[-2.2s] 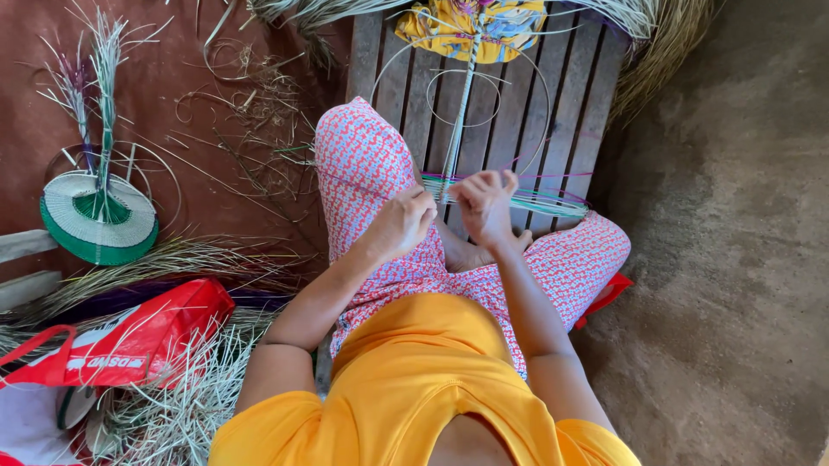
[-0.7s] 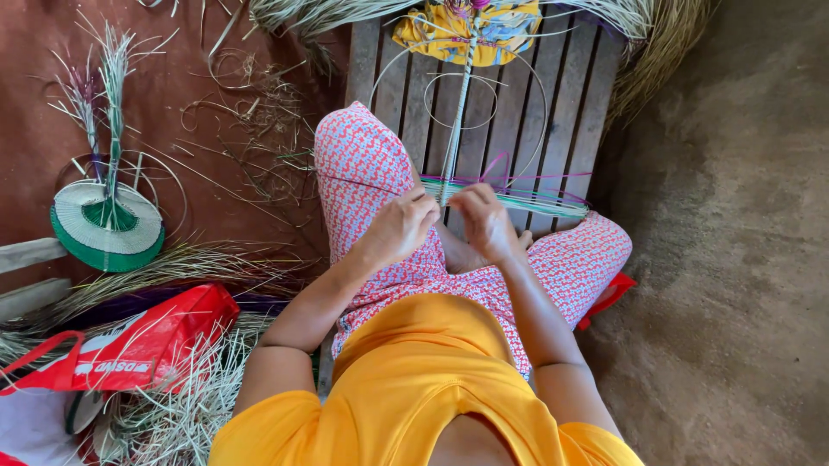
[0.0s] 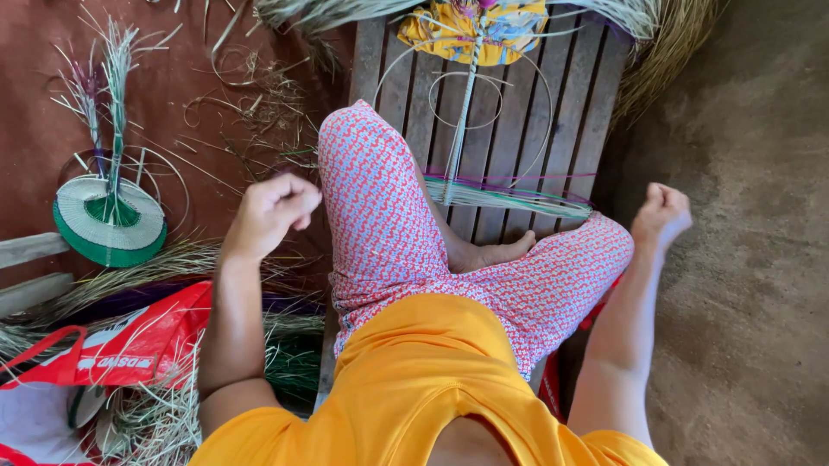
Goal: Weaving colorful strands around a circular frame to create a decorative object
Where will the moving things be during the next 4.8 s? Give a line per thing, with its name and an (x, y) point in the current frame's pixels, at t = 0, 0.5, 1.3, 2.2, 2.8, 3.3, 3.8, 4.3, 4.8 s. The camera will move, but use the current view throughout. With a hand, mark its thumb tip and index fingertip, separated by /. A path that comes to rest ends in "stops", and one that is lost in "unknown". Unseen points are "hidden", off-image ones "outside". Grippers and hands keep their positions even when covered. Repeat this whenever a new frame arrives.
thin purple fiber strand: (479, 197) (459, 180) (446, 171) (413, 153) (435, 190) (478, 189) (483, 216) (467, 215) (435, 223)
left hand: (322, 201)/(321, 205) (463, 183)/(460, 178) (427, 170)/(422, 167) (304, 147)/(297, 149) (426, 202)/(428, 205) (419, 246)/(420, 253) (371, 275)/(370, 281) (337, 269)/(334, 276) (425, 228)/(423, 231)
right hand: (650, 182)/(646, 184) (460, 194)/(452, 196) (524, 171)/(528, 153) (488, 163)/(488, 169) (438, 197)/(437, 201) (510, 163)/(506, 165) (603, 154)/(604, 158) (674, 162)/(670, 161) (436, 228)/(431, 225)

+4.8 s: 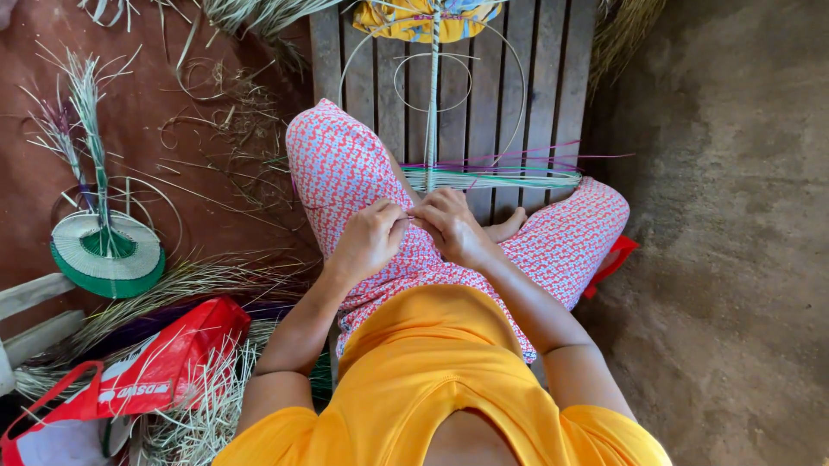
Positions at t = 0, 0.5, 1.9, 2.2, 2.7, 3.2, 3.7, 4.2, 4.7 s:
thin purple fiber strand: (414, 216) (450, 198) (431, 178) (441, 201) (423, 165) (526, 102) (438, 154) (437, 161) (437, 152)
left hand: (405, 222)/(403, 226) (365, 254)/(361, 262) (410, 196)/(413, 190) (434, 211)/(424, 211) (282, 150)/(280, 149) (207, 142)/(206, 146) (433, 159)/(433, 162) (432, 158)/(428, 157) (424, 146)/(420, 142)
right hand: (415, 221)/(410, 219) (551, 146)/(544, 149) (466, 198)/(463, 200) (450, 218)/(445, 223) (565, 186)/(562, 197) (810, 110)/(794, 110) (435, 156)/(430, 155) (441, 158)/(440, 159) (447, 147)/(445, 146)

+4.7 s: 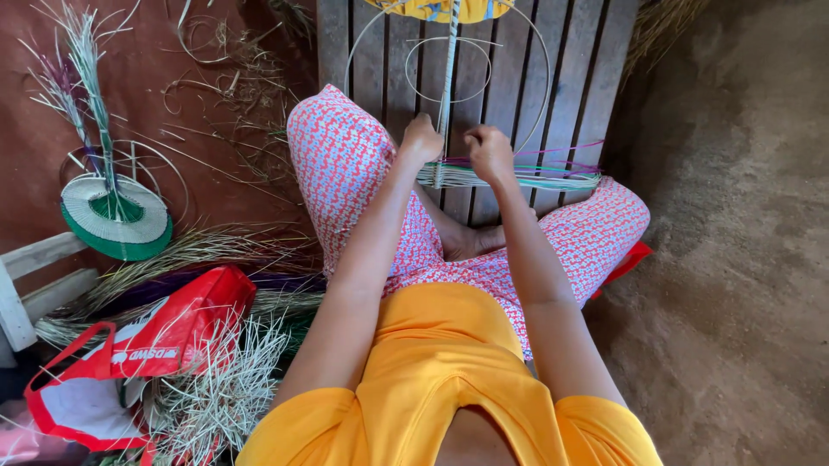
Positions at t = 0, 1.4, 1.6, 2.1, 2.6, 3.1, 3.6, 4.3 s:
thin purple fiber strand: (453, 140) (450, 144) (452, 143) (451, 141) (450, 136) (448, 130) (453, 132) (432, 132)
left hand: (440, 133)/(436, 127) (444, 139)/(445, 136) (446, 140)/(446, 134) (444, 140)/(446, 134) (444, 132)/(447, 129) (442, 127)/(444, 116) (452, 130)/(445, 130) (279, 110)/(283, 102)
right hand: (465, 135)/(462, 133) (457, 135)/(454, 133) (460, 134)/(457, 131) (459, 131)/(455, 127) (452, 133)/(450, 130) (449, 131)/(451, 131) (449, 132)/(451, 131) (443, 130)/(453, 139)

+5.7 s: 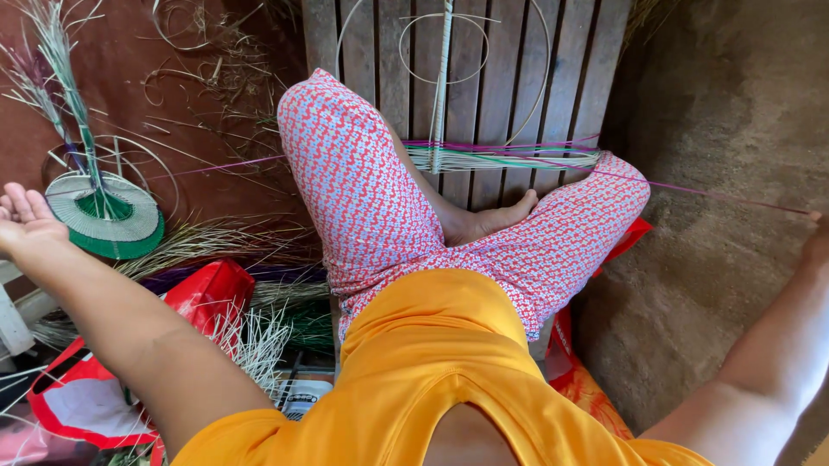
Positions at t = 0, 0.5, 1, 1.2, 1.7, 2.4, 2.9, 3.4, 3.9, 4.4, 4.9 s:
thin purple fiber strand: (438, 145) (439, 140) (441, 132) (440, 132) (445, 133) (442, 131) (448, 132) (451, 132) hidden hidden hidden
thin purple fiber strand: hidden hidden hidden hidden hidden hidden hidden outside (444, 79) (493, 138) (443, 160)

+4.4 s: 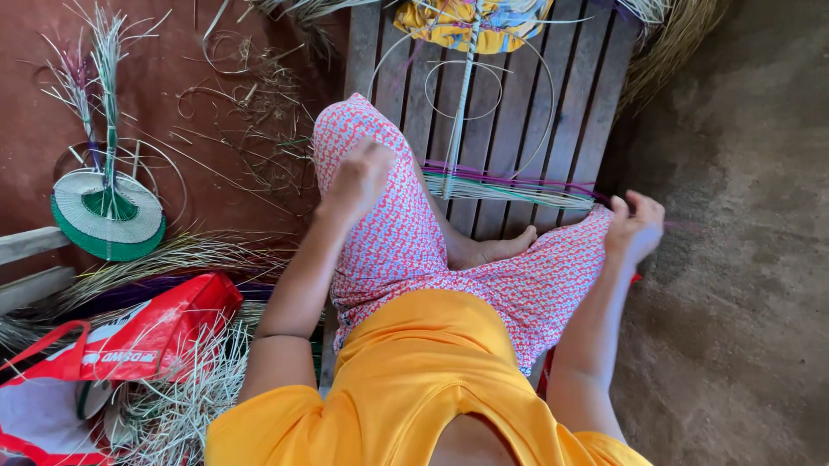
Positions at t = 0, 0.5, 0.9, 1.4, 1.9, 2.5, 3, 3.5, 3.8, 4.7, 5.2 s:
thin purple fiber strand: (499, 179) (454, 190) (464, 191) (466, 203) (455, 189) (469, 199) (474, 199) (452, 196) (428, 175) (466, 197) (484, 198)
left hand: (390, 164)/(392, 165) (451, 196)/(449, 195) (446, 210)/(443, 216) (374, 224)/(368, 233) (439, 204)/(437, 209) (439, 220)/(435, 227) (375, 209)/(368, 221) (446, 199)/(444, 204) (311, 166)/(314, 167) (443, 215)/(438, 221) (395, 212)/(387, 217)
right hand: (606, 194)/(620, 190) (456, 199)/(455, 193) (479, 178)/(478, 181) (615, 174)/(613, 177) (475, 198)/(471, 184) (505, 172)/(505, 176) (605, 172)/(614, 169) (456, 203)/(454, 202) (533, 175)/(532, 183) (500, 183)/(499, 187) (599, 172)/(607, 169)

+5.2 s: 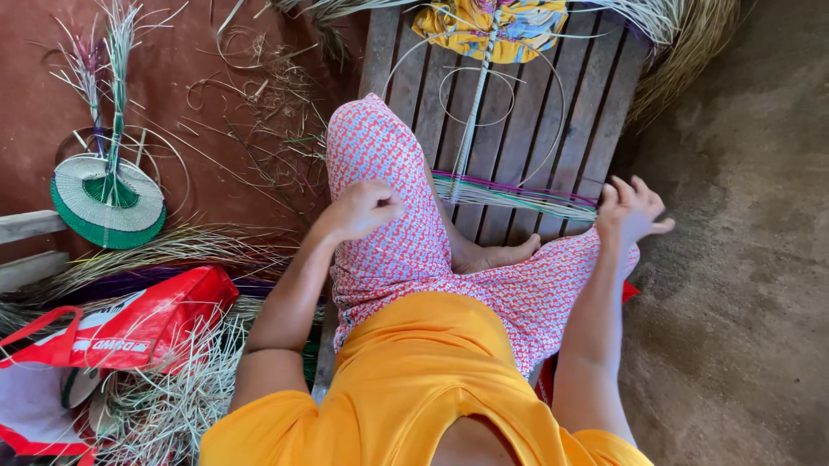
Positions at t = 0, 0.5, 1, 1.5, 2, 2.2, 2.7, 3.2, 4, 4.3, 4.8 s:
thin purple fiber strand: (492, 201) (458, 205) (475, 210) (455, 201) (459, 205) (447, 202) (467, 185) (455, 186) (473, 209) (478, 212) (446, 211)
left hand: (405, 209)/(397, 214) (455, 209)/(449, 214) (425, 228)/(416, 235) (449, 208)/(444, 212) (418, 226)/(411, 233) (365, 229)/(362, 240) (450, 198)/(464, 181) (447, 194)/(448, 193) (439, 238)/(438, 241) (426, 250)/(423, 254) (440, 216)/(441, 219)
right hand: (605, 183)/(613, 180) (461, 208)/(456, 206) (551, 181)/(550, 184) (460, 206)/(455, 201) (502, 180)/(501, 182) (533, 172)/(532, 175) (468, 187)/(469, 190) (459, 186)/(458, 190) (526, 164)/(524, 165) (563, 158)/(561, 160) (469, 207)/(458, 198)

